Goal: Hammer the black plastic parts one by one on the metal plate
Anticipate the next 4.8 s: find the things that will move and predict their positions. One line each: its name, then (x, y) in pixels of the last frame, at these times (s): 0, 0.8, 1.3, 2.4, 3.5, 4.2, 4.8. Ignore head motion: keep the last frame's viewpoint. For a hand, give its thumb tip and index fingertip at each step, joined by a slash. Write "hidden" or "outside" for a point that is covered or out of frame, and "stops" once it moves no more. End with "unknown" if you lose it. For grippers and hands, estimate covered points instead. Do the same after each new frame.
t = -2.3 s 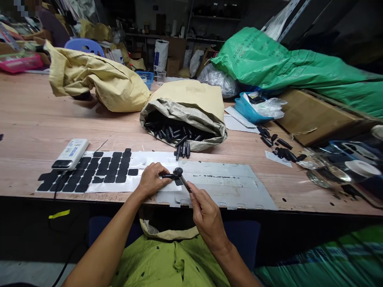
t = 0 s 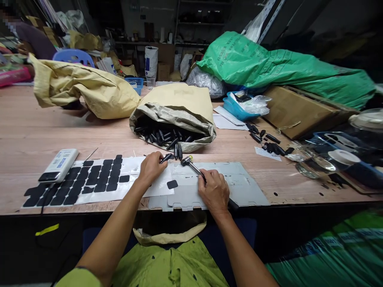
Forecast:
small mallet with black handle: (205, 179) (183, 191) (180, 192) (204, 180) (204, 180) (204, 180) (177, 189)
black plastic part: (166, 159) (160, 178) (159, 178) (160, 173) hidden hidden hidden
black plastic part: (176, 151) (176, 151) (176, 151) (176, 151) (175, 149) (164, 179) (160, 177)
left hand: (165, 162)/(163, 162) (163, 181)/(165, 177) (162, 181)/(163, 178) (159, 172)/(160, 177) (175, 154)/(176, 156) (164, 181)/(164, 178) (163, 182)/(160, 181)
right hand: (202, 176)/(200, 170) (182, 191)/(178, 187) (180, 192)/(175, 188) (202, 178)/(201, 174) (201, 178)/(201, 173) (200, 177)/(201, 174) (178, 192)/(173, 188)

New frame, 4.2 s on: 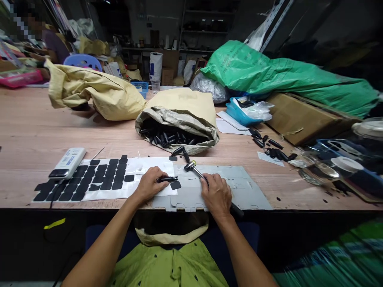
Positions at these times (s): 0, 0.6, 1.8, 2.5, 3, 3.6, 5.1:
small mallet with black handle: (206, 183) (181, 190) (213, 178) (212, 177) (212, 178) (213, 179) (207, 180)
black plastic part: (168, 179) (163, 178) (173, 186) hidden hidden hidden hidden
black plastic part: (177, 151) (177, 151) (177, 151) (177, 151) (177, 149) (166, 180) (165, 181)
left hand: (167, 181)/(168, 179) (166, 183)/(163, 182) (171, 190)/(172, 189) (194, 239)/(196, 234) (176, 152)/(174, 152) (167, 181)/(167, 178) (166, 180)/(166, 180)
right hand: (203, 179)/(203, 176) (181, 192)/(176, 188) (208, 174)/(208, 173) (208, 174)/(209, 172) (208, 174)/(209, 172) (208, 174)/(208, 172) (203, 175)/(203, 172)

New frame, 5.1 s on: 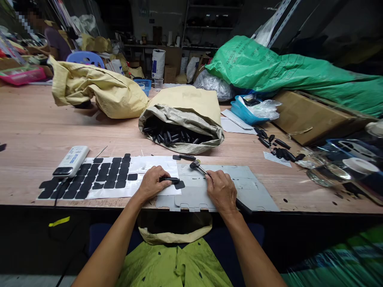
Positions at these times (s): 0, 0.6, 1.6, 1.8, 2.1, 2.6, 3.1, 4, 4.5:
small mallet with black handle: (212, 180) (213, 182) (214, 181) (214, 181) (214, 181) (188, 190) (193, 192) (211, 180) (211, 180)
black plastic part: (170, 180) (184, 234) hidden hidden hidden hidden hidden hidden hidden
black plastic part: (187, 157) (187, 157) (189, 156) (178, 164) (171, 176) (166, 176) (169, 177) (191, 216) hidden
left hand: (170, 180)/(170, 179) (181, 234)/(183, 234) (187, 158)/(187, 156) (179, 167)/(178, 165) (172, 180)/(172, 177) (172, 180)/(170, 179) (171, 180)/(172, 177) (188, 216)/(188, 217) (176, 235)/(178, 225)
right hand: (208, 175)/(207, 172) (207, 176)/(207, 173) (207, 176)/(207, 173) (206, 176)/(207, 173) (207, 175)/(207, 175) (186, 188)/(181, 186) (192, 188)/(188, 189) (202, 174)/(202, 172) (201, 173)/(202, 172)

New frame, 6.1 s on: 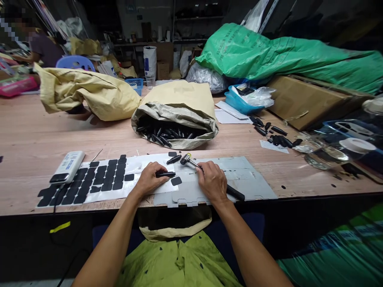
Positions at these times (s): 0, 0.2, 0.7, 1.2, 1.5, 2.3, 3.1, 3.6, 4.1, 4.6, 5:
small mallet with black handle: (209, 175) (198, 178) (189, 185) (204, 177) (213, 174) (212, 175) (212, 174) (201, 175) (189, 182) (199, 174) (208, 171)
black plastic part: (174, 159) (174, 159) (174, 159) (174, 159) (174, 159) (174, 159) (169, 164) (165, 171) stops
left hand: (168, 176)/(167, 173) (168, 176)/(168, 173) (168, 175)/(168, 174) (167, 176)/(168, 174) (168, 175)/(168, 173) (173, 229)/(175, 224) (170, 165)/(169, 165) (166, 174)/(168, 170) stops
right hand: (198, 167)/(198, 166) (192, 174)/(189, 171) (183, 181)/(180, 178) (197, 170)/(195, 168) (202, 167)/(202, 165) (201, 167)/(202, 165) (200, 167)/(201, 164) (194, 169)/(191, 166) (182, 177)/(179, 174) (192, 168)/(189, 165) (197, 164)/(196, 161)

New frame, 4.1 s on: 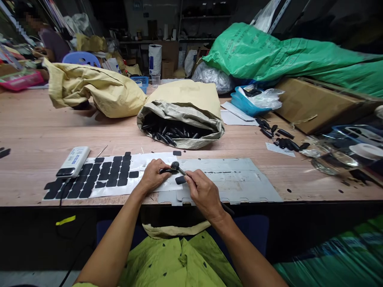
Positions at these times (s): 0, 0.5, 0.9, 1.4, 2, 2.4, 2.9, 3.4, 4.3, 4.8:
small mallet with black handle: (194, 182) (204, 174) (212, 172) (212, 171) (211, 172) (213, 172) (212, 172) (206, 173) (192, 186) (208, 169)
black plastic part: (168, 171) (170, 170) (170, 170) (182, 222) hidden hidden hidden hidden hidden hidden
black plastic part: hidden hidden hidden hidden hidden (171, 140) (171, 171) (169, 172) (166, 173) (170, 173)
left hand: (170, 172)/(172, 170) (170, 173)/(172, 169) (171, 172)/(171, 169) (181, 226)/(185, 220) (190, 186)/(195, 185) (170, 143)/(172, 139) (172, 173)/(172, 170) (170, 176)/(169, 172) stops
right hand: (187, 176)/(183, 173) (197, 168)/(194, 165) (201, 164)/(200, 161) (201, 164)/(201, 162) (201, 164)/(200, 162) (200, 164)/(201, 162) (200, 164)/(201, 162) (196, 166)/(193, 162) (187, 179)/(182, 177) (197, 161)/(196, 160)

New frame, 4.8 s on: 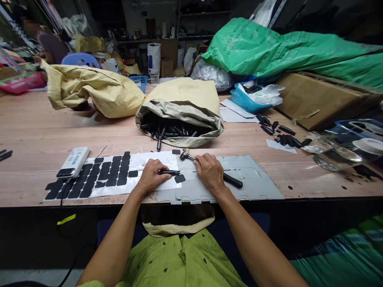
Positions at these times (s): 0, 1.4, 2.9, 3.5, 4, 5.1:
small mallet with black handle: (208, 167) (207, 168) (191, 179) (193, 182) (208, 166) (205, 165)
black plastic part: (159, 144) (159, 144) (168, 174) (166, 173) (168, 173) hidden
left hand: (170, 174)/(168, 171) (192, 233)/(196, 231) (169, 176)/(169, 173) (169, 176)/(170, 172) (169, 177)/(169, 172) (180, 221)/(182, 216)
right hand: (196, 160)/(196, 158) (196, 161)/(196, 159) (184, 175)/(177, 166) (186, 178)/(178, 168) (194, 158)/(191, 154) (193, 159)/(191, 156)

